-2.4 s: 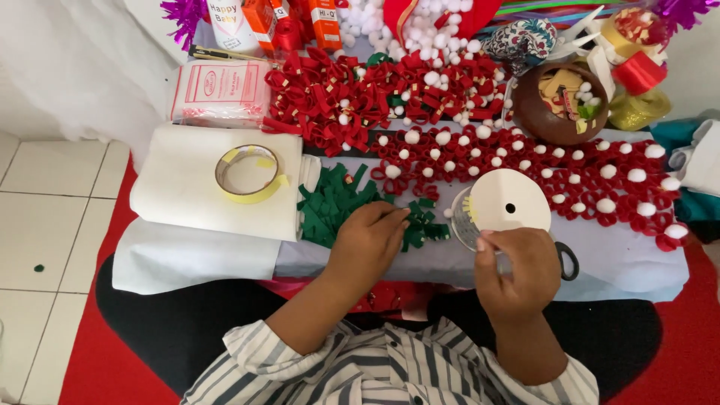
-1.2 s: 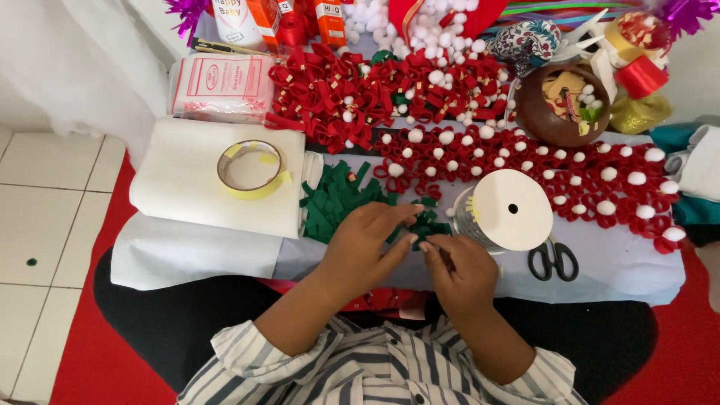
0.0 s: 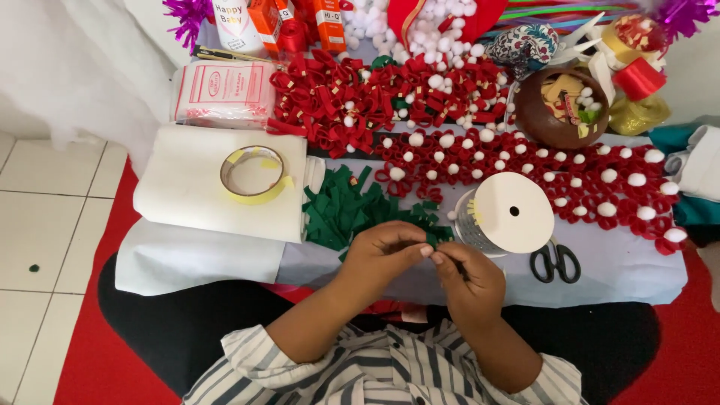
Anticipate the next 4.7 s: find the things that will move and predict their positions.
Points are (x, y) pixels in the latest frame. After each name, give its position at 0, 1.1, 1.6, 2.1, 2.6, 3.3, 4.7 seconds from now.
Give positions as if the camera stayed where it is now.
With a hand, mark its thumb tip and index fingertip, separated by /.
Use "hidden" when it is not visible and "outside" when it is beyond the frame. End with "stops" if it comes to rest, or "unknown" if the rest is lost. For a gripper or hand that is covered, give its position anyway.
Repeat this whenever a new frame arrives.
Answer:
small green felt strip: (431, 241) (407, 233) (410, 234) (407, 226) (410, 229) stops
left hand: (426, 250)/(429, 238) (407, 236)/(415, 226) (410, 233)/(413, 223) (404, 233)/(412, 214) (405, 238)/(402, 223) (410, 243)/(406, 220) (407, 243)/(404, 234)
right hand: (436, 251)/(430, 250) (479, 211)/(467, 204) (488, 208)/(479, 209) (451, 262)/(448, 246) (443, 259)/(425, 233) (446, 256)/(425, 230) (439, 258)/(421, 231)

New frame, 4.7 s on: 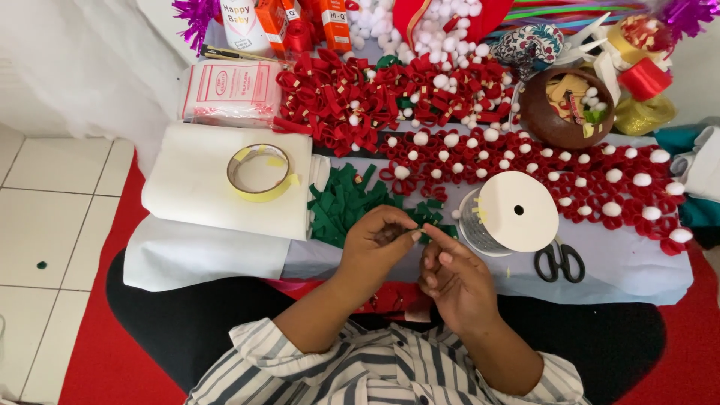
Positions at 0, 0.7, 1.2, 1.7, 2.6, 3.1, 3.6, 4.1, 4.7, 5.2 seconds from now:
small green felt strip: (416, 230) (423, 239) (429, 246) (431, 247) (425, 261) hidden hidden hidden hidden hidden
small green felt strip: hidden hidden hidden hidden hidden hidden hidden (401, 226) (416, 231) (416, 237)
left hand: (413, 239)/(410, 229) (424, 241)/(422, 227) (428, 251)/(431, 235) (426, 256)/(434, 247) (422, 263)/(424, 250) (389, 212)/(408, 204) (384, 218)/(377, 198) (388, 229)/(397, 217) (411, 239)/(423, 219) (410, 238)/(423, 233)
right hand: (444, 254)/(427, 227) (436, 249)/(436, 235) (437, 248)/(431, 248) (431, 252)/(427, 252) (437, 283)/(434, 272) (415, 307)/(411, 305) (401, 319)/(400, 322) (468, 261)/(469, 260) (485, 199)/(476, 195) (488, 201)/(474, 187)

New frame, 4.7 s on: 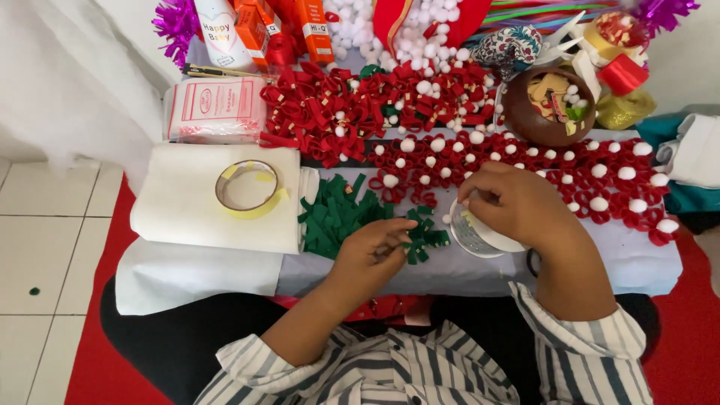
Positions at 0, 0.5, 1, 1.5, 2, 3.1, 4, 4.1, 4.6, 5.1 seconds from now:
small green felt strip: (406, 239) (407, 244) (408, 251) (412, 254) (412, 249) (409, 240) (414, 245) (414, 243) (397, 233) (398, 231)
left hand: (401, 246)/(412, 226) (401, 246)/(413, 240) (399, 246)/(412, 241) (403, 249)/(417, 247) (404, 247)/(415, 243) (404, 242)/(406, 233) (403, 240)/(413, 233) (405, 243)/(413, 232) (392, 231)/(400, 225) (391, 229)/(397, 222)
right hand: (473, 203)/(464, 199) (475, 205)/(461, 192) (473, 207)/(463, 202) (478, 208)/(466, 207) (485, 200)/(473, 202) (431, 257)/(432, 259) (428, 248)/(434, 243) (427, 247)/(436, 240) (435, 253)/(423, 229) (432, 254)/(412, 226)

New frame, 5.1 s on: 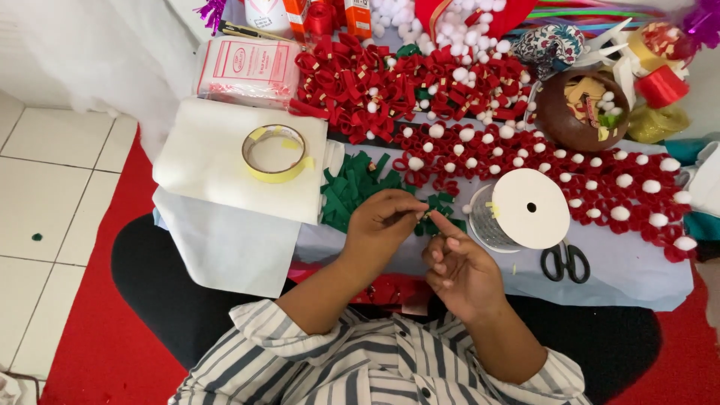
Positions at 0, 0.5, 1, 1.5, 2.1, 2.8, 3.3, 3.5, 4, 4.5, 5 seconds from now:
left hand: (416, 212)/(424, 205) (416, 211)/(421, 203) (417, 213)/(416, 193) (418, 212)/(420, 201) (420, 213)/(421, 204) (423, 214)/(419, 203) (424, 216)/(427, 209) (423, 215)/(426, 208) (417, 212)/(417, 205) (419, 213)/(420, 210) (420, 214)/(425, 208)
right hand: (453, 241)/(434, 212) (454, 241)/(433, 209) (453, 241)/(436, 207) (448, 243)/(431, 208) (446, 242)/(430, 208) (447, 247)/(438, 213) (450, 246)/(438, 212) (451, 246)/(436, 213) (440, 250)/(441, 216) (427, 254)/(429, 217) (428, 252)/(431, 217)

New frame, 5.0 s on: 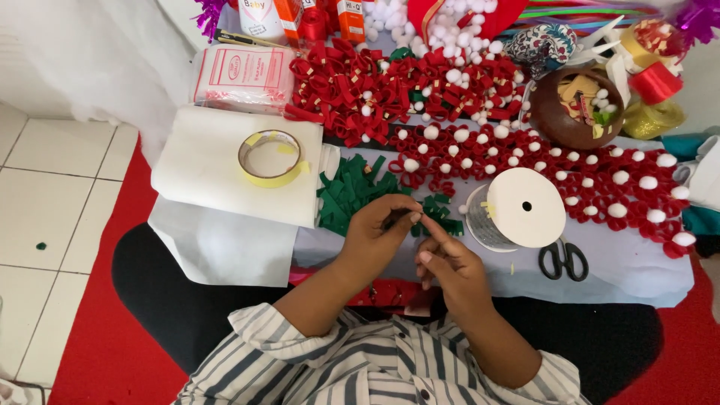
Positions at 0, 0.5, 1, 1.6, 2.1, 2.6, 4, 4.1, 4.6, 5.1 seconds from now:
small green felt strip: (413, 216) (429, 231) (437, 236) (432, 239) (432, 237) (432, 235) hidden hidden hidden hidden
small green felt strip: hidden hidden hidden hidden hidden (414, 215) (435, 223) (435, 220) (434, 222) (432, 216)
left hand: (416, 215)/(420, 209) (423, 226)/(427, 207) (422, 218)/(431, 205) (389, 198)/(391, 189) (379, 199)/(373, 195) (408, 212)/(421, 207) (431, 220)/(439, 215) (430, 218)/(438, 210) (429, 216)/(438, 212) (427, 210)/(438, 208)
right hand: (425, 253)/(427, 217) (434, 255)/(431, 227) (455, 238)/(445, 234) (444, 242)/(433, 239) (447, 241)/(435, 237) (442, 243)/(432, 241) (502, 213)/(499, 222) (469, 242)/(467, 245) (445, 229)/(439, 233) (441, 232)/(437, 237)

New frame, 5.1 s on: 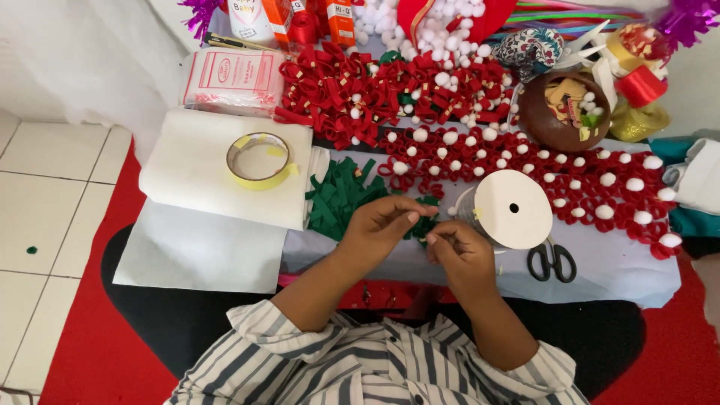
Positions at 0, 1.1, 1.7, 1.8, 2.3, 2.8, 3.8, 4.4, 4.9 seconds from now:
small green felt strip: (423, 219) (419, 214) (424, 208) (424, 209) (422, 210) (429, 220) (429, 222) (434, 231) (432, 231)
left hand: (418, 213)/(428, 211) (410, 209)/(423, 199) (414, 210)/(423, 192) (414, 211)/(421, 194) (420, 215)/(423, 191) (421, 216)/(428, 211) (424, 215)/(429, 213) (425, 226)/(426, 229) (426, 223)/(429, 220)
right hand: (432, 235)/(428, 240) (439, 239)/(436, 243) (439, 238)/(436, 242) (440, 237)/(437, 242) (454, 229)/(449, 231) (446, 232)/(441, 235) (454, 231)/(451, 233) (453, 227)/(448, 228) (454, 234)/(449, 233)

